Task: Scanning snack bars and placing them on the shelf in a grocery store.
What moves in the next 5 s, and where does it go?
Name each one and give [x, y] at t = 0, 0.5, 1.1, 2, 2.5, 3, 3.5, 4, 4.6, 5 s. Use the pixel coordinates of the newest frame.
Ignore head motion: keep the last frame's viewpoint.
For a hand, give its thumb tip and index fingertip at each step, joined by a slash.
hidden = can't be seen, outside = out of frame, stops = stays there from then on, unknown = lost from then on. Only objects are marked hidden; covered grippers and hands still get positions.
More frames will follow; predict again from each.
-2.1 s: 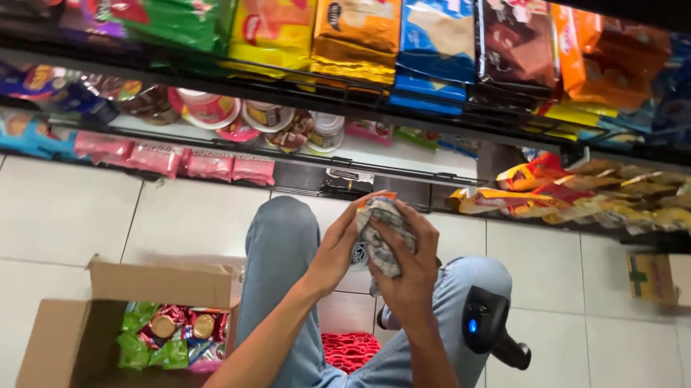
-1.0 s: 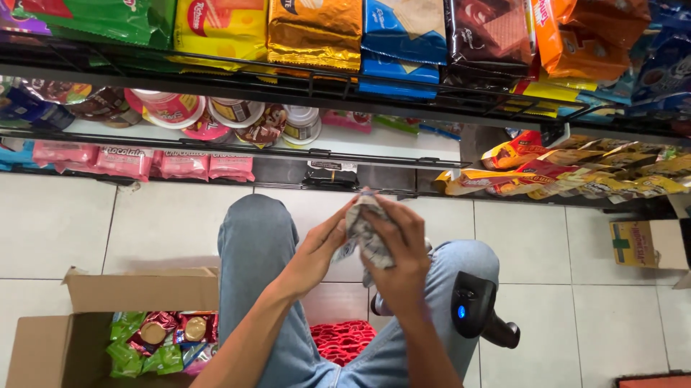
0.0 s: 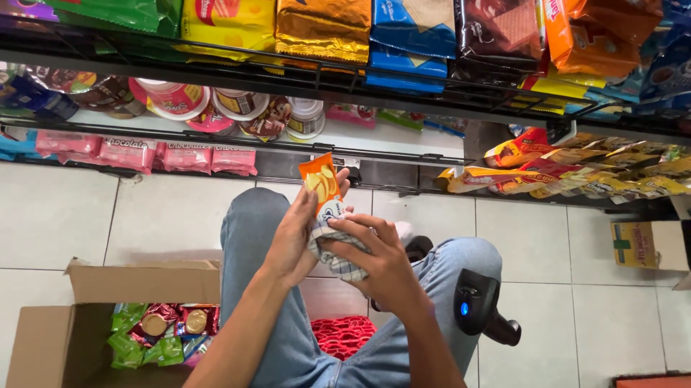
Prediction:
checkered cloth: [340, 250] [379, 228] [378, 222] [356, 231] [274, 260] [296, 279] stops
black barcode scanner: [482, 307] [482, 307] [482, 307] [482, 307] [482, 307] [482, 307] [441, 282] [386, 257] [474, 281] [474, 303]
orange and white snack bar: [325, 196] [348, 222] [340, 225] [326, 214] [164, 198] [286, 199] [311, 195] [302, 197] [238, 217] [338, 212]
left hand: [312, 189]/[334, 171] [344, 210]/[358, 196] [326, 199]/[361, 195] [310, 197]/[340, 186] [116, 186]/[146, 140] [274, 193]/[284, 178] [307, 202]/[288, 178] [300, 202]/[287, 181] [242, 225]/[214, 208] [317, 206]/[316, 176]
right hand: [341, 271]/[329, 242] [371, 239]/[379, 204] [368, 232]/[381, 196] [353, 242]/[362, 205] [266, 299]/[267, 247] [449, 347]/[495, 272] [423, 305]/[428, 290] [371, 271]/[365, 265] [461, 306]/[484, 275] [464, 340]/[495, 283]

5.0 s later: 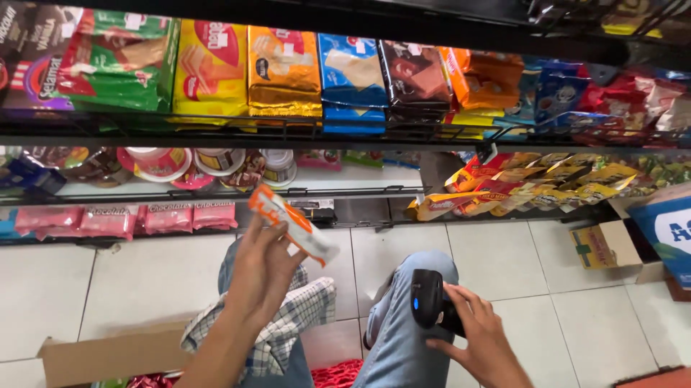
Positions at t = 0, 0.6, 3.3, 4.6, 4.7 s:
orange and white snack bar: [293, 224] [393, 281] outside hidden hidden
left hand: [278, 226]/[276, 204] [368, 193]/[417, 245] [326, 237]/[333, 235] [191, 347]/[188, 348] [202, 335]/[201, 334]
right hand: [431, 339]/[447, 281] [435, 283]/[440, 237] [461, 160]/[510, 62] [237, 371]/[217, 342] [240, 371]/[218, 343]

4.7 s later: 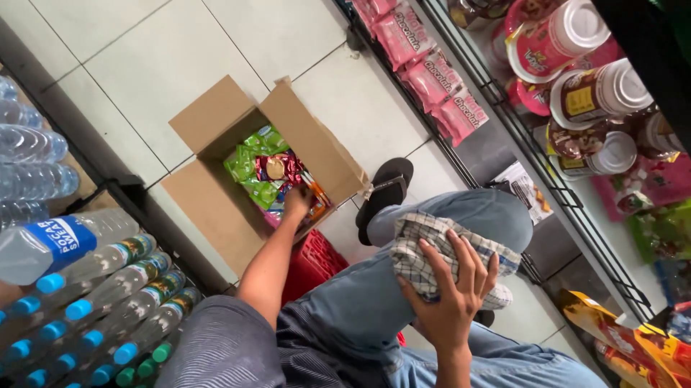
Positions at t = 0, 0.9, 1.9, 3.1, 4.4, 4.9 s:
checkered cloth: [443, 257] [443, 257] [571, 276] [539, 267] [564, 291] [549, 275]
orange and white snack bar: hidden hidden [604, 247] [568, 237] [531, 248] [536, 247]
left hand: [312, 189]/[310, 187] [311, 186]/[308, 188] [596, 235]/[614, 239] [571, 218]/[585, 220] [542, 245]/[541, 248] [542, 235]/[555, 251]
right hand: [401, 277]/[423, 247] [403, 279]/[427, 250] [545, 287]/[600, 269] [522, 279]/[553, 255] [557, 296]/[580, 274] [536, 290]/[561, 268]

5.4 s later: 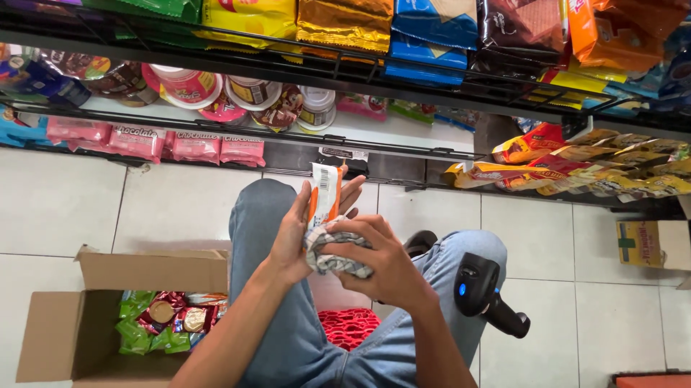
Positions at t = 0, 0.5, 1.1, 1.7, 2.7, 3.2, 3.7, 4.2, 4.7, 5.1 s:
checkered cloth: [337, 250] [342, 250] [367, 227] [279, 244] [258, 264] stops
black barcode scanner: [485, 292] [485, 292] [485, 292] [485, 292] [466, 283] [460, 264] [418, 270] [422, 269] [481, 282] [469, 303]
orange and white snack bar: [324, 199] [341, 205] [335, 213] [208, 204] [367, 185] [386, 197] [382, 197] [387, 211] [381, 213] [364, 213]
left hand: [304, 181]/[345, 169] [329, 195]/[371, 192] [319, 190]/[351, 178] [174, 190]/[201, 168] [369, 197]/[344, 171] [381, 212]/[378, 188] [372, 207]/[369, 183] [377, 219]/[388, 195] [368, 213]/[378, 192] [377, 202]/[402, 189]
right hand: [338, 276]/[325, 251] [341, 272]/[330, 247] [356, 240]/[361, 208] [279, 283]/[278, 234] [453, 310]/[482, 283] [442, 289]/[439, 281] [403, 296]/[410, 283] [419, 294]/[429, 261] [469, 310]/[496, 278] [457, 341]/[482, 286]

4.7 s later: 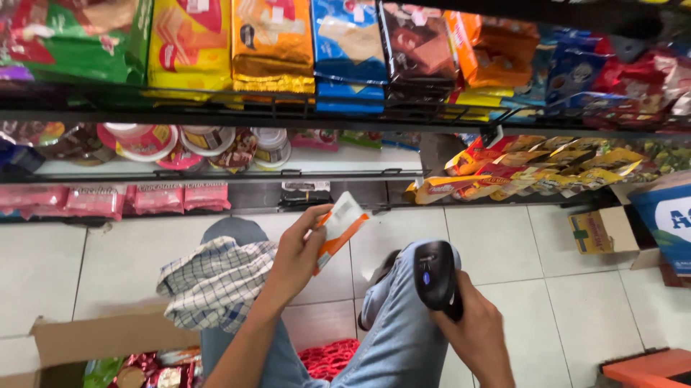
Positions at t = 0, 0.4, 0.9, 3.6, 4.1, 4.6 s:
checkered cloth: [216, 282] [216, 282] [216, 282] [216, 282] [216, 282] [252, 287]
black barcode scanner: [437, 278] [432, 301] [434, 295] stops
orange and white snack bar: [338, 228] [319, 228] [395, 218] outside outside hidden
left hand: [325, 229]/[332, 209] [327, 215]/[349, 202] [413, 222]/[419, 144] unknown
right hand: [432, 306]/[449, 272] [429, 341]/[442, 284] [452, 284]/[465, 240] outside [289, 322]/[278, 255] [240, 326]/[219, 290]

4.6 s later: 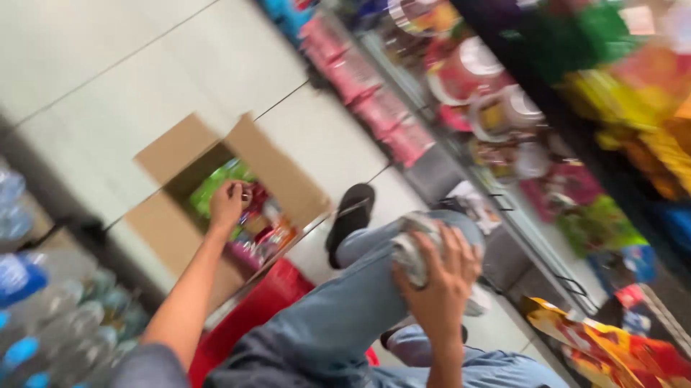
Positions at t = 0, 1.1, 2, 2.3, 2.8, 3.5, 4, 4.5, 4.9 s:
checkered cloth: [416, 253] [391, 238] [452, 255] [508, 286] [612, 264] [592, 251] [590, 249] [553, 252] [551, 253]
orange and white snack bar: hidden [287, 210] [261, 195] [366, 165] [542, 232] [504, 247] [503, 249] [517, 218] [511, 214]
left hand: [239, 183]/[245, 185] [297, 212]/[295, 213] [252, 196]/[259, 184] [373, 158]/[385, 150] [553, 215]/[565, 211] [524, 231]/[529, 241] [524, 222]/[531, 240] [524, 194]/[535, 219] [522, 203]/[527, 205]
right hand: [389, 268]/[410, 234] [389, 258]/[409, 231] [438, 267]/[454, 247] [540, 289]/[533, 265] [562, 283]/[589, 270] [522, 261]/[558, 244] [513, 258]/[557, 239] [486, 264]/[514, 238] [490, 271]/[516, 253]

